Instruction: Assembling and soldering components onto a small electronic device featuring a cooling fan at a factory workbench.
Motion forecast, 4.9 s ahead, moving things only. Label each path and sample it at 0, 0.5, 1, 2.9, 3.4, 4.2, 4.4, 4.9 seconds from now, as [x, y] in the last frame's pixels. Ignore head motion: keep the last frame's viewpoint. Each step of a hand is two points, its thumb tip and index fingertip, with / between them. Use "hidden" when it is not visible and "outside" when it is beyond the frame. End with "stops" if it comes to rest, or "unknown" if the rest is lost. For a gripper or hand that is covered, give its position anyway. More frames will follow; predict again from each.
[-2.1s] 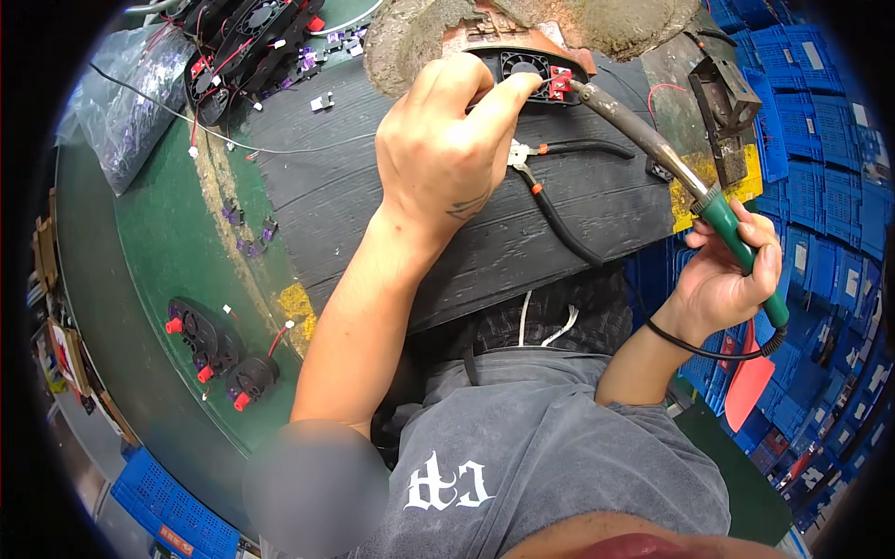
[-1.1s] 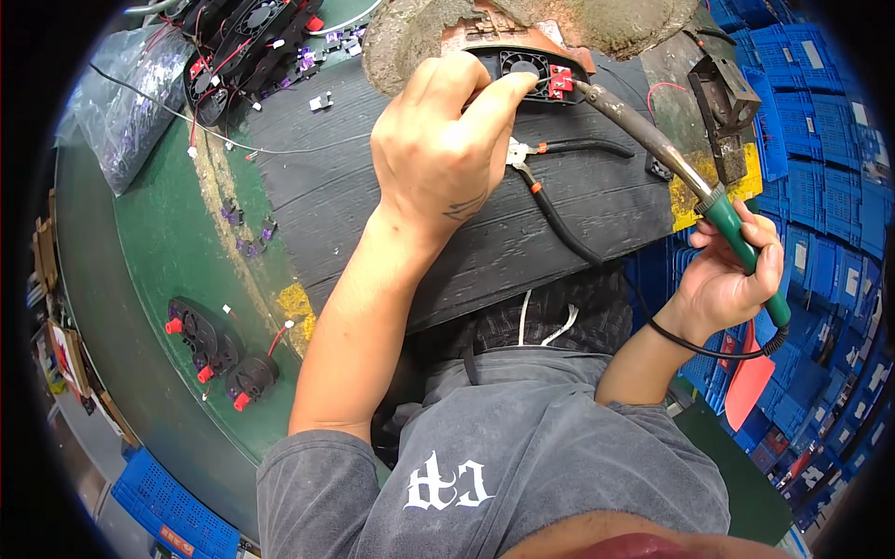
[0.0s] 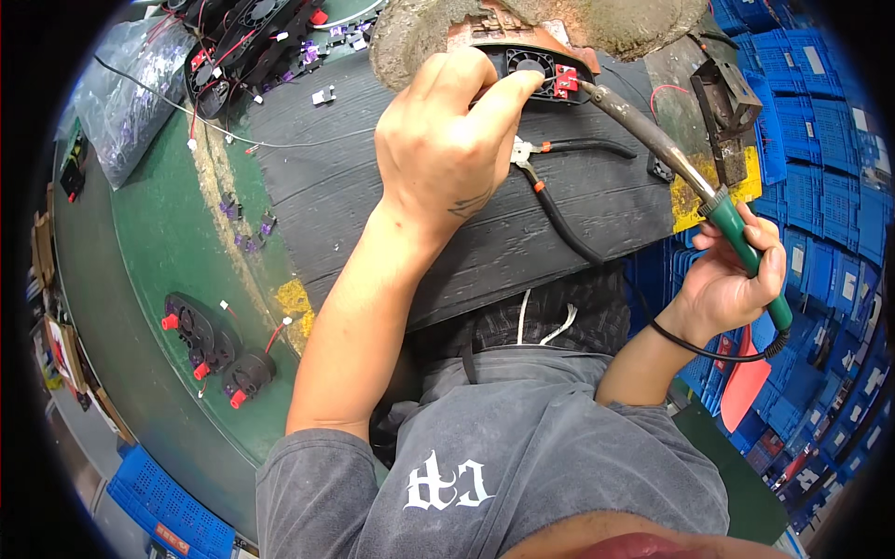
green-handled soldering iron: [703, 187] [708, 188] [703, 192] [700, 191] [698, 190] [700, 191] [704, 193] [720, 194]

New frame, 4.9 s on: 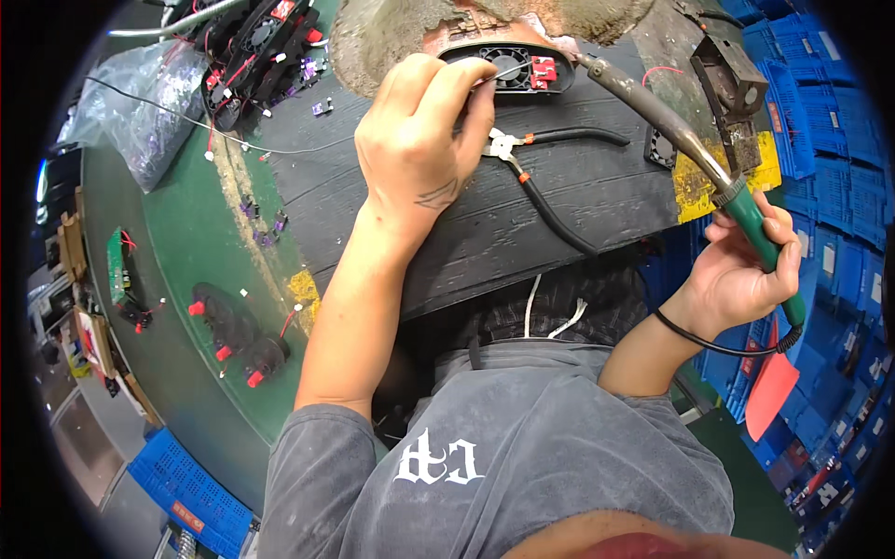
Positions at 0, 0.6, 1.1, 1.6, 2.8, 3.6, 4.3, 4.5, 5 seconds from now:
green-handled soldering iron: [722, 177] [739, 201] [743, 209] [734, 202] [739, 213] [739, 195] [735, 208] [738, 200] [743, 227]
long silver solder wire: [287, 152] [246, 172] stops
black oval fan module with red switch: [508, 68] [508, 68] [511, 72] [255, 223] [235, 34] hidden hidden hidden hidden
black oval fan module with red switch: [264, 359] [264, 359] [264, 359] [264, 359] hidden [270, 363] [266, 407] [280, 380] [509, 143]
left hand: [484, 88]/[486, 78] [438, 132]/[436, 88] [476, 101]/[489, 48] [301, 326]/[205, 201] [252, 42]/[208, 34] [277, 380]/[249, 348] [251, 419]/[213, 392] [234, 415]/[218, 323] [489, 90]/[513, 57]
right hand: [795, 256]/[765, 223] [784, 266]/[769, 235] [781, 269]/[767, 241] [776, 260]/[762, 233] [780, 271]/[765, 245] [780, 259]/[763, 223] [785, 266]/[767, 239] [781, 257]/[766, 230] [781, 285]/[767, 260]

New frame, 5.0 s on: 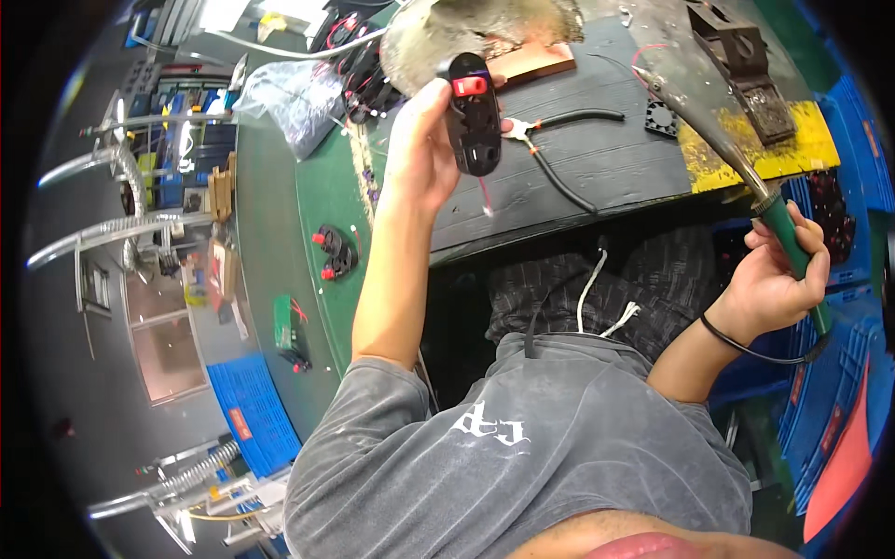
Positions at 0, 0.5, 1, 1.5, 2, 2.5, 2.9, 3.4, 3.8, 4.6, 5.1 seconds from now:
green-handled soldering iron: [757, 184] [755, 179] [756, 179] [734, 166] [730, 164] [672, 129] [655, 116] [651, 115] [652, 116] stops
long silver solder wire: [354, 137] [354, 137] [354, 137] [358, 146] [376, 132] [377, 134] [382, 132] stops
black oval fan module with red switch: [473, 115] [531, 77] [528, 73] [520, 75] stops
left hand: [445, 86]/[478, 67] [545, 98]/[539, 52] [544, 89]/[532, 43] [465, 161]/[464, 142] [505, 79]/[508, 64] [513, 90]/[510, 79] [517, 91]/[513, 81] [515, 88]/[510, 82] stops
right hand: [821, 258]/[795, 223] [819, 250]/[796, 216] [823, 255]/[796, 219] [809, 240]/[781, 203] [805, 241]/[776, 201] [755, 182]/[716, 150] [732, 156]/[695, 135] [727, 150]/[692, 130] [725, 149]/[693, 132] [729, 149]/[696, 130] [732, 152]/[700, 130]

